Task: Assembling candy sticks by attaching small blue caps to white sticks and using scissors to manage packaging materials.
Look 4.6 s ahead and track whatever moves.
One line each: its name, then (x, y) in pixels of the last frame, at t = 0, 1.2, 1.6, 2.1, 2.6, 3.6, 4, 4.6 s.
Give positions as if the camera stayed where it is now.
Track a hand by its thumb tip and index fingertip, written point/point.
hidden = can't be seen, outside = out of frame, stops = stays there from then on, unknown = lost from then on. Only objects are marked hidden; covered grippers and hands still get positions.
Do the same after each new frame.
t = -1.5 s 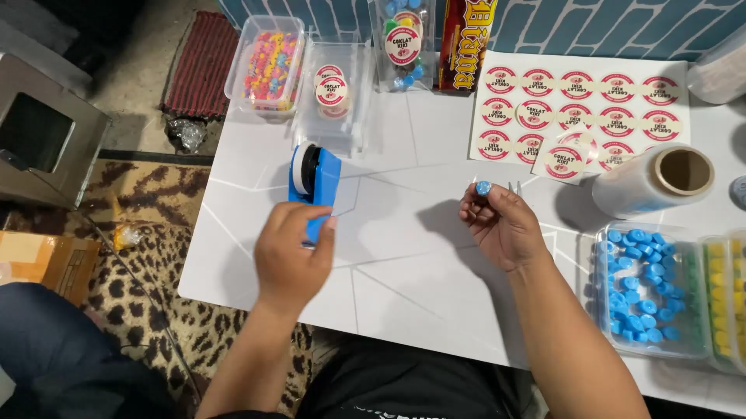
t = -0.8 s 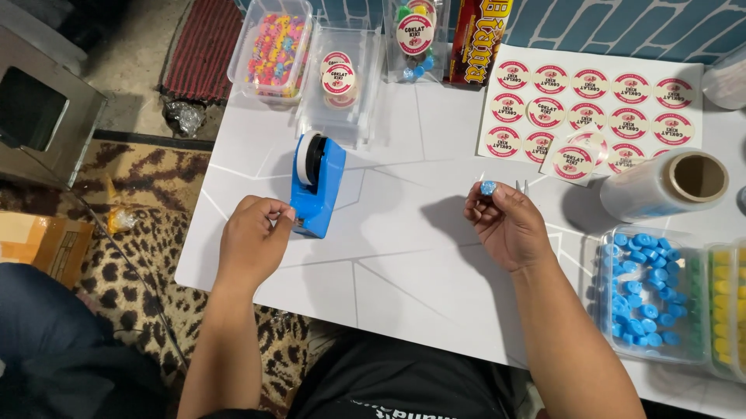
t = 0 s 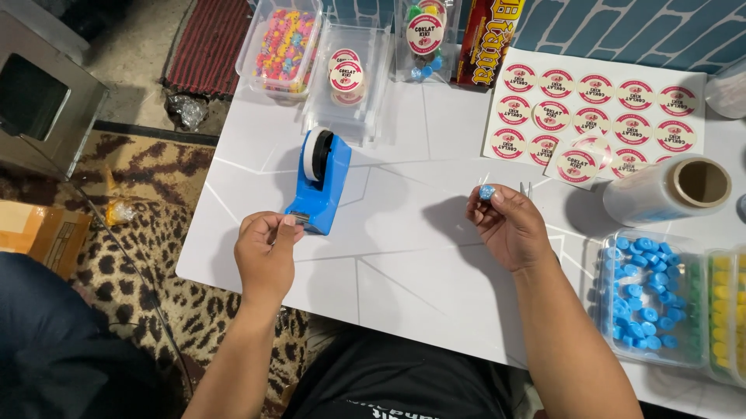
small round blue candy: (486, 192) (482, 198) (476, 202) (472, 201) (475, 202) (477, 200) (478, 196) (479, 191)
short strip of clear tape: (294, 220) (321, 243) (454, 236) (475, 210) (472, 205) (476, 204) hidden hidden
left hand: (288, 221)/(292, 230) (312, 238)/(316, 243) (436, 246)/(448, 235) (455, 223)/(471, 212) (463, 216)/(471, 207) (479, 212)/(473, 216) (483, 210)/(487, 197) (481, 199)/(483, 172)
right hand: (492, 194)/(477, 194) (488, 201)/(471, 202) (482, 205)/(467, 205) (480, 203)/(463, 202) (478, 203)/(461, 202) (481, 200)/(464, 201) (486, 201)/(469, 200) (482, 196)/(474, 192)

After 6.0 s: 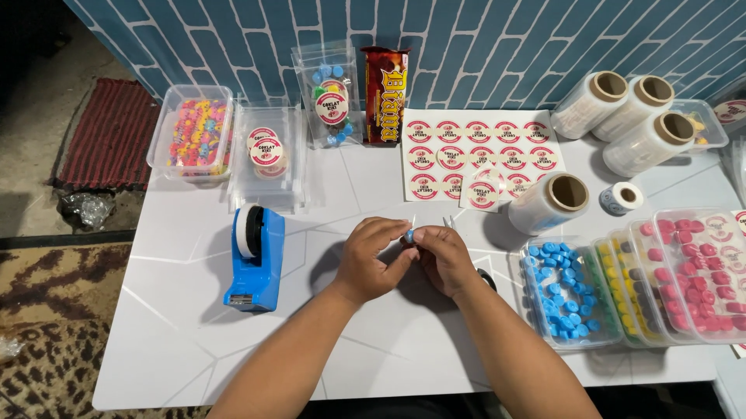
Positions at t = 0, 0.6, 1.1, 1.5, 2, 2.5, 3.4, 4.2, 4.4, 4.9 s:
left hand: (416, 249)/(411, 229) (412, 248)/(409, 234) (413, 245)/(407, 223) (414, 243)/(413, 230) (403, 240)/(410, 225) (404, 242)/(398, 239) (414, 249)/(403, 237) (418, 255)/(409, 240) (417, 255)/(412, 240) (416, 253)/(405, 240)
right hand: (414, 230)/(409, 246) (409, 241)/(409, 252) (412, 235)/(412, 250) (411, 233)/(411, 246) (398, 238)/(406, 240) (405, 238)/(400, 247) (406, 236)/(404, 249) (407, 242)/(410, 256) stops

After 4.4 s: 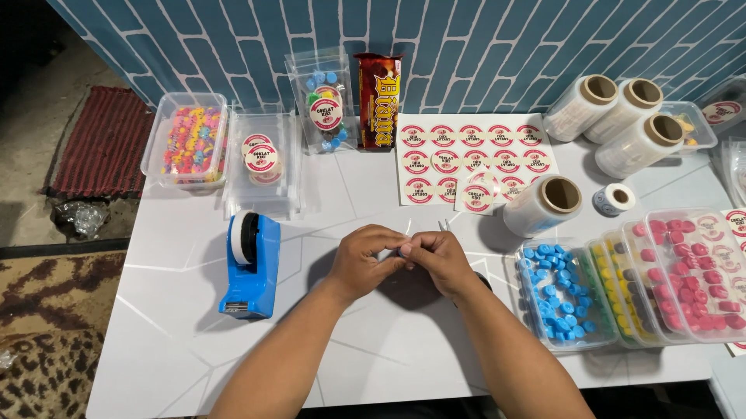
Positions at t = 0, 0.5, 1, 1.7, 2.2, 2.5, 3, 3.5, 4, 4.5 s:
small round blue candy: (401, 249) (397, 250) (398, 247) (401, 245) (400, 249) (400, 247) (391, 240) (395, 246) (394, 244) (367, 218)
left hand: (413, 259)/(408, 244) (412, 257)/(400, 243) (411, 258)/(404, 239) (409, 250)/(402, 236) (414, 253)/(396, 245) (413, 250)/(402, 240) (403, 243)/(386, 239) (407, 250)/(392, 243) (401, 251)/(397, 238) (369, 226)/(360, 208)
right hand: (400, 245)/(407, 261) (402, 246)/(400, 255) (405, 241)/(402, 257) (407, 232)/(401, 252) (404, 229)/(404, 256) (402, 229)/(403, 255) (405, 227)/(396, 249) (403, 242)/(401, 254) (408, 240)/(401, 249) (420, 230)/(409, 231)

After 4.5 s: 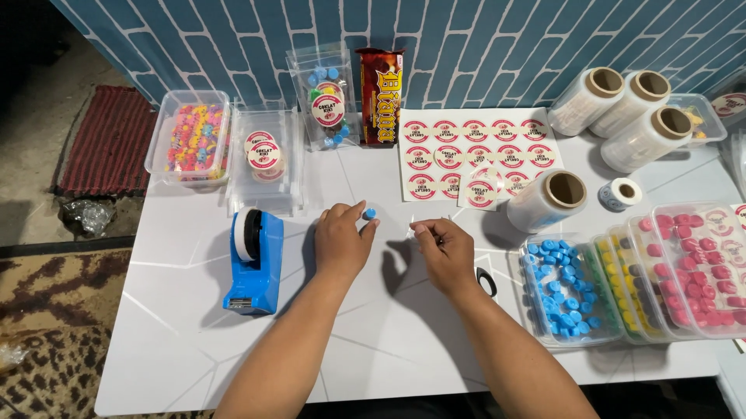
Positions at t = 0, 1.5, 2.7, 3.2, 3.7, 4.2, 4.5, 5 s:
small round blue candy: hidden hidden hidden hidden hidden (544, 248) (450, 251) (419, 225)
small piece of clear plastic film: (411, 222) (413, 220) (409, 233) (400, 248) (395, 256) (391, 256) (392, 251) (393, 240)
left hand: (372, 222)/(362, 205) (388, 234)/(386, 224) (395, 234)/(396, 232) (395, 243)/(400, 241) (395, 245)/(401, 243) (392, 244)/(396, 245) (389, 243)/(395, 246) (389, 235)/(394, 241)
right hand: (423, 227)/(412, 227) (434, 224)/(436, 227) (425, 226)/(430, 230) (567, 261)/(557, 256) (550, 263)/(555, 256) (547, 260)/(556, 252) (455, 260)/(451, 243) (425, 229)/(422, 219)

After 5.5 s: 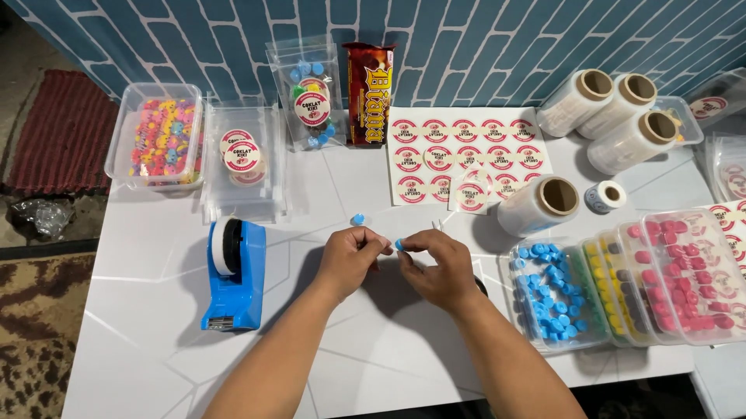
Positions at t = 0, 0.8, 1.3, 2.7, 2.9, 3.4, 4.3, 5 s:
small round blue candy: (400, 244) (407, 242) (409, 235) (393, 249) (394, 251) (396, 247) (395, 247) (389, 230)
small piece of clear plastic film: (390, 248) (395, 239) (394, 237) (393, 250) (393, 253) (396, 247) (395, 246) (389, 230)
left hand: (383, 243)/(389, 250) (379, 242)/(385, 249) (379, 237)/(386, 245) (394, 251)/(394, 248) (392, 253)/(392, 250) (391, 245)/(391, 243) (391, 251)/(390, 247) (391, 231)/(386, 231)
right hand: (400, 252)/(406, 245) (399, 247)/(406, 231) (405, 244)/(416, 219) (404, 240)/(389, 238) (400, 241)/(399, 244) (396, 239)/(398, 241) (397, 238)/(398, 241) (392, 243)/(392, 236)

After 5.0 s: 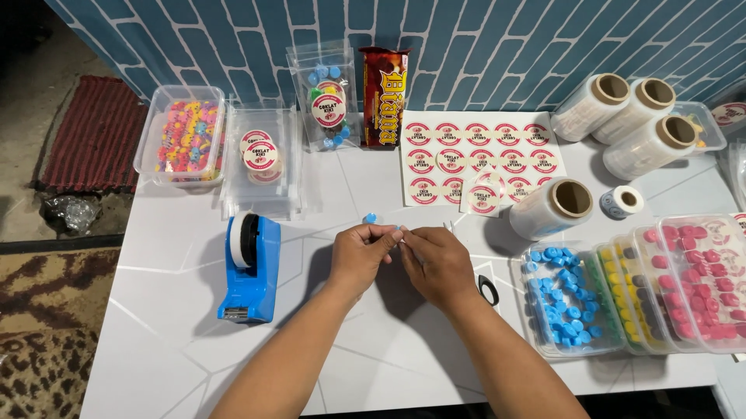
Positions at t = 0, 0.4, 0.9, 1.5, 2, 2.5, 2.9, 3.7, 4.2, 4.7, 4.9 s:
small round blue candy: (400, 230) (395, 226) (406, 236) (416, 231) (412, 230) (405, 230) (403, 227) (411, 230) (409, 239) (409, 246) (407, 245)
small piece of clear plastic film: (400, 230) (395, 227) (405, 235) (411, 233) (408, 234) (403, 233) (404, 232) (411, 233) (408, 239) (409, 246) (407, 245)
left hand: (403, 231)/(397, 231) (397, 230)/(392, 226) (400, 244)/(400, 234) (390, 241)/(403, 230) (400, 241)/(402, 244) (398, 237)/(403, 240) (388, 240)/(401, 233) (389, 251)/(405, 236) (406, 244)/(403, 230) (402, 240)/(402, 238) (400, 236)/(400, 240)
right hand: (403, 243)/(403, 237) (407, 247)/(400, 232) (417, 238)/(412, 232) (423, 232)/(418, 238) (420, 229)/(416, 234) (409, 232)/(412, 231) (408, 237)/(410, 228) (416, 235)/(419, 231) (415, 242)/(412, 242) (412, 249)/(411, 250) (411, 250)/(411, 250)

